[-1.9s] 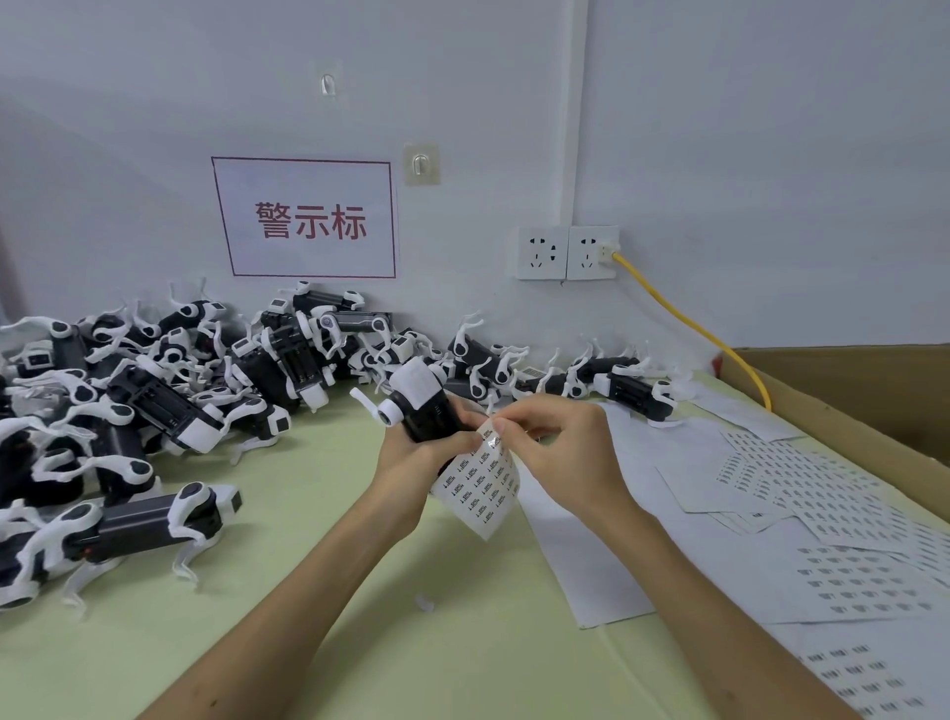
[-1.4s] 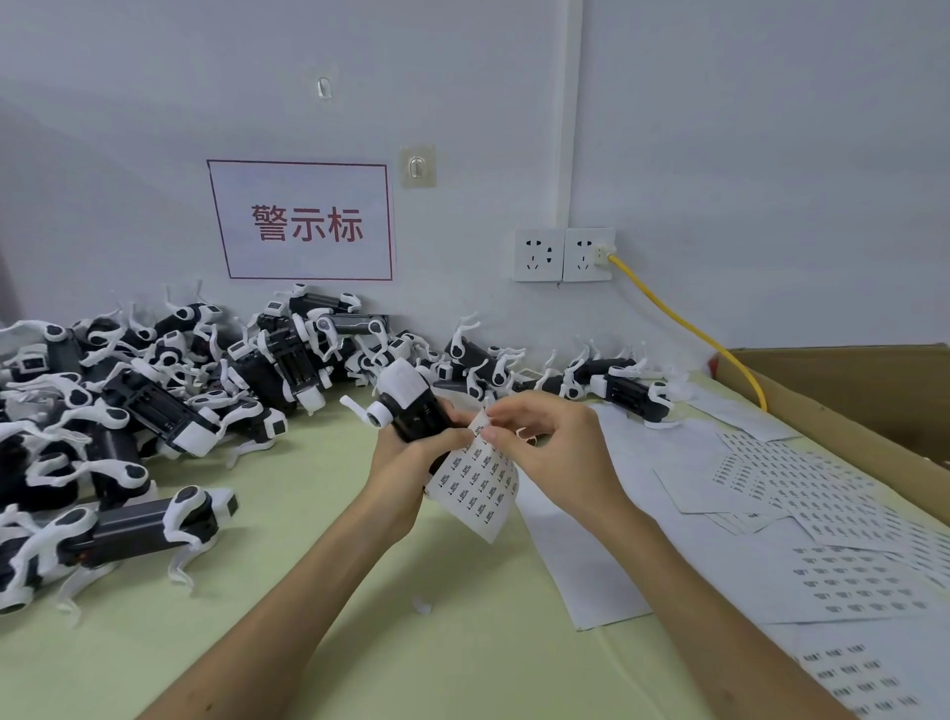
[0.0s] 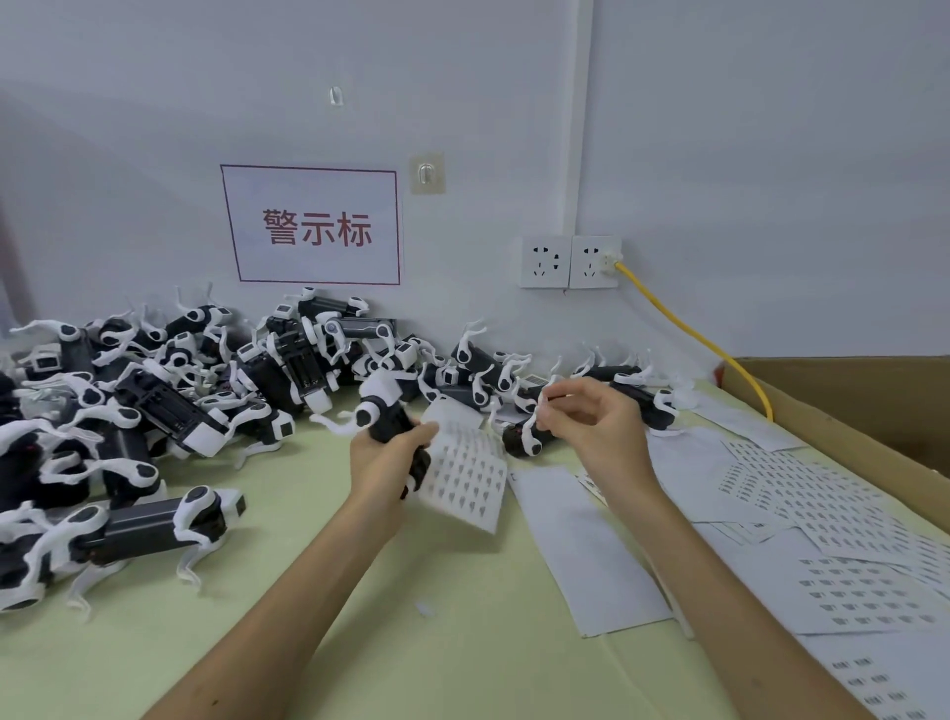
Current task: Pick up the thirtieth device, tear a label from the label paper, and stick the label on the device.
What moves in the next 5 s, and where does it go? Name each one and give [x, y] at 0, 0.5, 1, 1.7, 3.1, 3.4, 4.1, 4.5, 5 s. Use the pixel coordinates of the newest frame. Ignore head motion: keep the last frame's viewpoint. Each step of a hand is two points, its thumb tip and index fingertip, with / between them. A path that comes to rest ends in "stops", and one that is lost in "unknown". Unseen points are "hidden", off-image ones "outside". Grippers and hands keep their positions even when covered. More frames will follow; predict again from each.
black and white robot dog toy: [392, 428] [436, 424] [444, 432] [444, 432] [451, 436] [449, 434] [407, 412] [416, 400] [430, 395]
white sheet of printed labels: [463, 475] [467, 500] stops
small white label sticker: [543, 398] [504, 428] [525, 425] [507, 422] [513, 416] [511, 419] [496, 393] [474, 404] [456, 407]
left hand: [434, 426]/[424, 427] [477, 438]/[464, 437] [491, 443]/[474, 439] [490, 439]/[472, 439] [502, 453]/[480, 450] [491, 447]/[476, 448] [414, 379]/[432, 385] [419, 383]/[442, 391] [445, 398]/[447, 409]
right hand: [539, 412]/[543, 397] [532, 439]/[504, 385] [526, 437]/[509, 382] [508, 415]/[496, 415] [514, 417]/[509, 421] [512, 421]/[511, 424] [511, 415]/[492, 397] [489, 435]/[465, 409] [475, 450]/[447, 414]

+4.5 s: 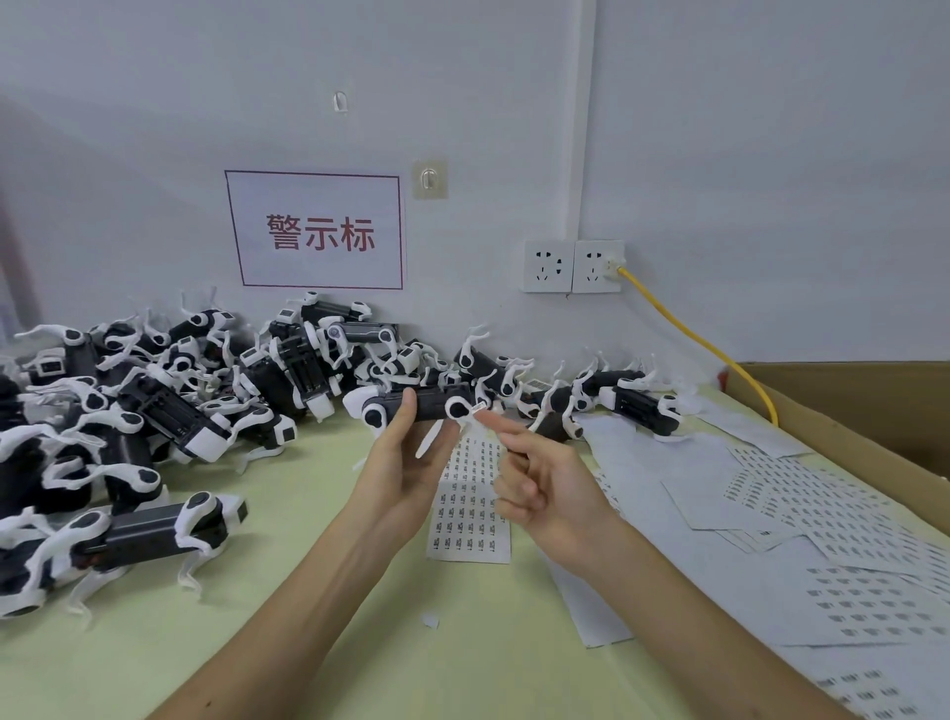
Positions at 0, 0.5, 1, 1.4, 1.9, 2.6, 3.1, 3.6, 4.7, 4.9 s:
black and white robot dog toy: [419, 405] [433, 401] [438, 401] [439, 401] [435, 402] [432, 404] [427, 406] [423, 409] [451, 409] [450, 406]
small white label sticker: [477, 410] [458, 413] [464, 406] [464, 407] [461, 408] [459, 411] [457, 413] [451, 414] hidden hidden
left hand: [422, 388]/[444, 396] [448, 404]/[449, 415] [466, 415]/[479, 412] [464, 413]/[480, 416] [462, 409]/[468, 421] [458, 408]/[457, 429] [457, 410]/[458, 435] [450, 413]/[448, 420] [468, 410]/[488, 421] [464, 407]/[478, 430]
right hand: [492, 441]/[468, 415] [477, 456]/[450, 420] [484, 448]/[455, 412] [484, 449]/[456, 414] [479, 455]/[448, 418] [475, 459]/[446, 420] [473, 457]/[444, 419] [472, 455]/[440, 422] [484, 425]/[482, 402] [479, 430]/[481, 400]

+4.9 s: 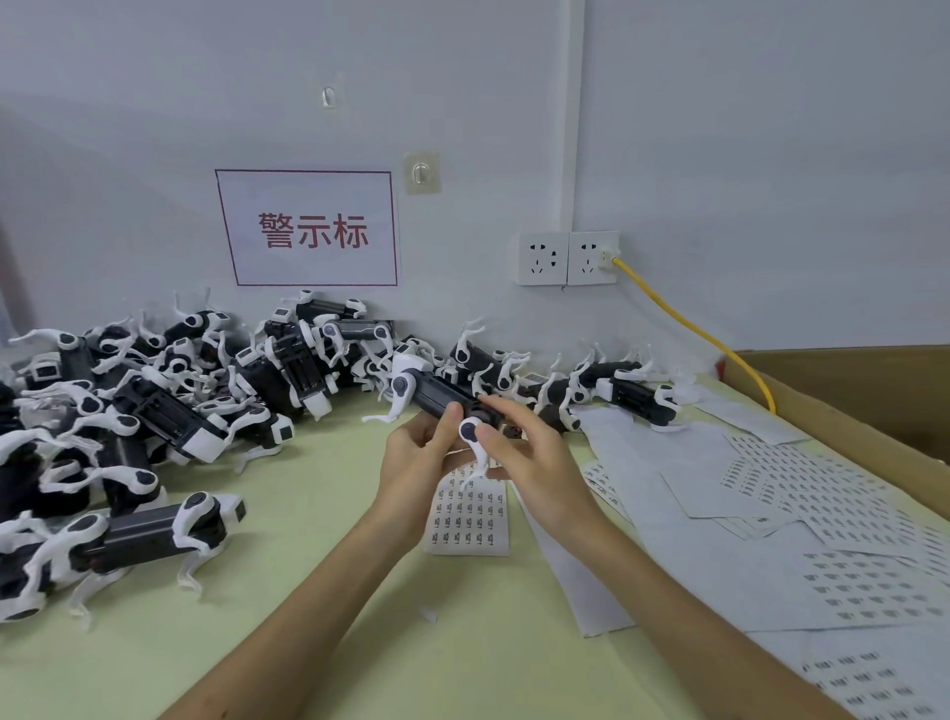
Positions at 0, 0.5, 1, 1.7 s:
black and white robot dog toy: [445, 401] [484, 412] [511, 442] [485, 418]
left hand: [458, 402]/[473, 424] [473, 410]/[510, 421] [516, 459]/[526, 452] [482, 411]/[508, 431]
right hand: [474, 424]/[476, 394] [493, 413]/[495, 394] [502, 402]/[515, 426] [495, 416]/[489, 404]

